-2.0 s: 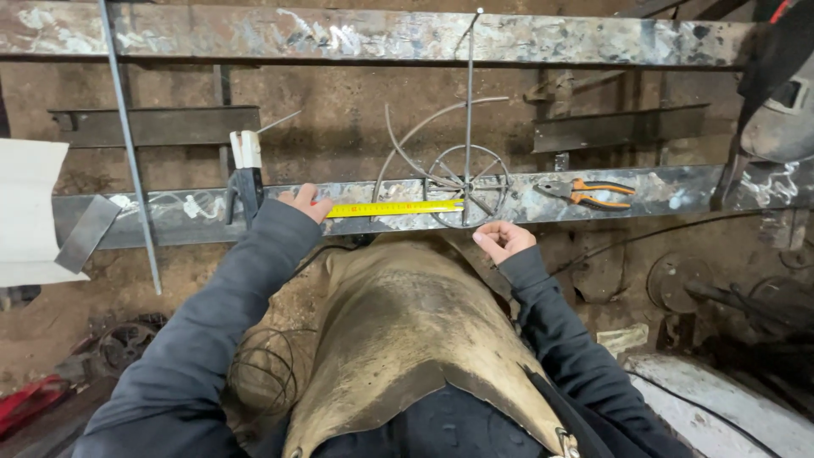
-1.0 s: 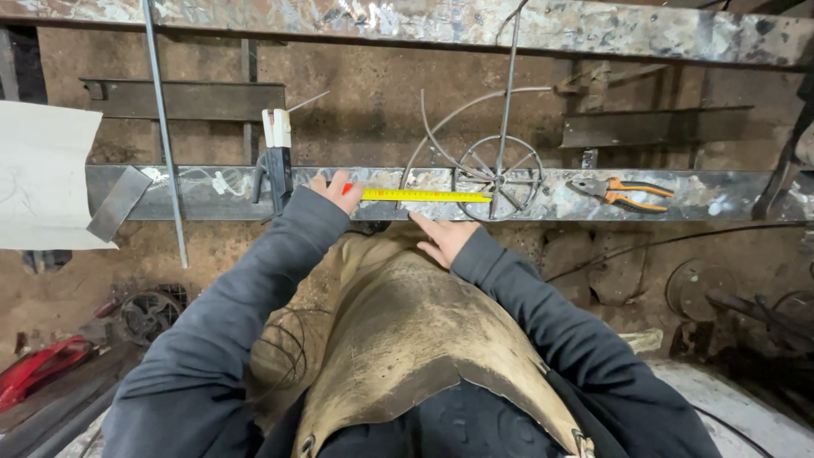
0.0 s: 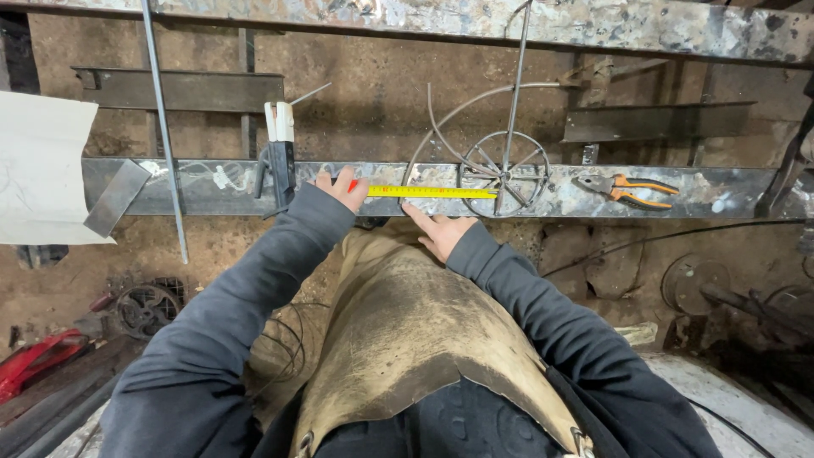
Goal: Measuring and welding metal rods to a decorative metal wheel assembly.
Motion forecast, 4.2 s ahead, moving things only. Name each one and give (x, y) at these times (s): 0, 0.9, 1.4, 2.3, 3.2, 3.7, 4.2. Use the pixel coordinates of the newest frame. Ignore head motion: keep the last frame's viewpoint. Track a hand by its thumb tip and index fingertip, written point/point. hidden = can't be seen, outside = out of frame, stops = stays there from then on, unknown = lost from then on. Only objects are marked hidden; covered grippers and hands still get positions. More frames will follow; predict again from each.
red tape measure with yellow blade: (416, 192) (413, 190) (415, 189) (380, 184) (399, 184) (394, 193) (384, 186)
left hand: (349, 197)/(359, 180) (346, 198)/(357, 181) (347, 193)/(356, 180) (309, 190)/(324, 175) (331, 190)/(343, 175) (327, 196)/(341, 181) (327, 192)/(337, 181)
right hand: (422, 240)/(406, 204) (420, 243)/(403, 201) (420, 242)/(403, 200) (419, 242)/(401, 201) (427, 239)/(425, 220) (473, 213)/(482, 193) (465, 218)/(473, 205)

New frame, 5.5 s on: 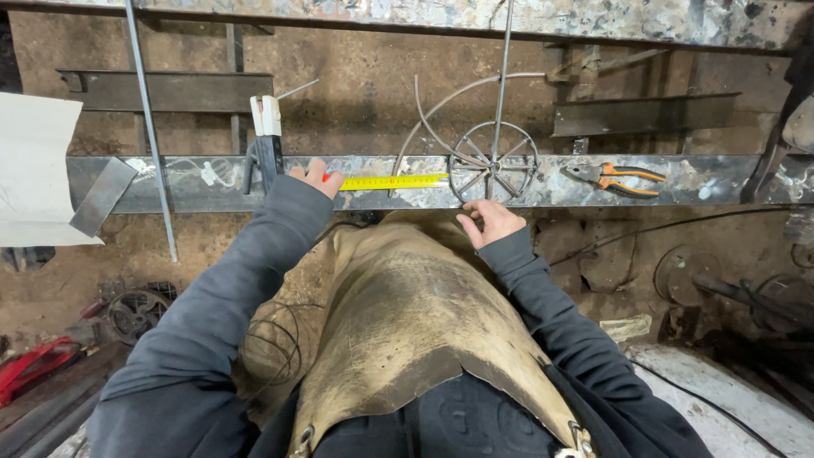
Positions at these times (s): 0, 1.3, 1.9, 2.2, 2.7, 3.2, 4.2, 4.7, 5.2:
right hand: (460, 216)/(468, 206) (414, 231)/(397, 198) (415, 230)/(395, 198) (415, 230)/(395, 198) (429, 242)/(434, 229) (480, 210)/(479, 219) (473, 214)/(474, 224) (409, 227)/(394, 196) (410, 227)/(394, 195)

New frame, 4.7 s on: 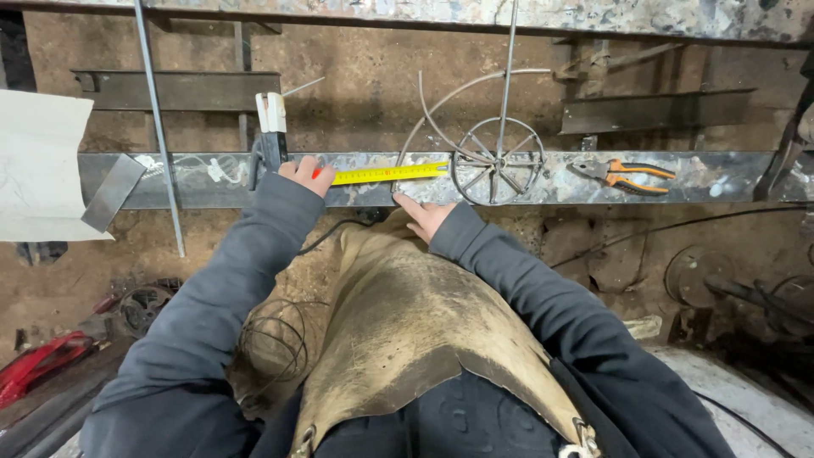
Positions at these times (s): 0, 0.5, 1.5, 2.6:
red tape measure with yellow blade: (374, 174) (373, 178) (379, 185) (401, 183)
left hand: (313, 187)/(327, 171) (313, 189)/(324, 174) (320, 192)/(334, 175) (346, 188)/(354, 177)
right hand: (411, 225)/(396, 194) (412, 225)/(396, 193) (416, 239)/(410, 219) (417, 242)/(418, 230)

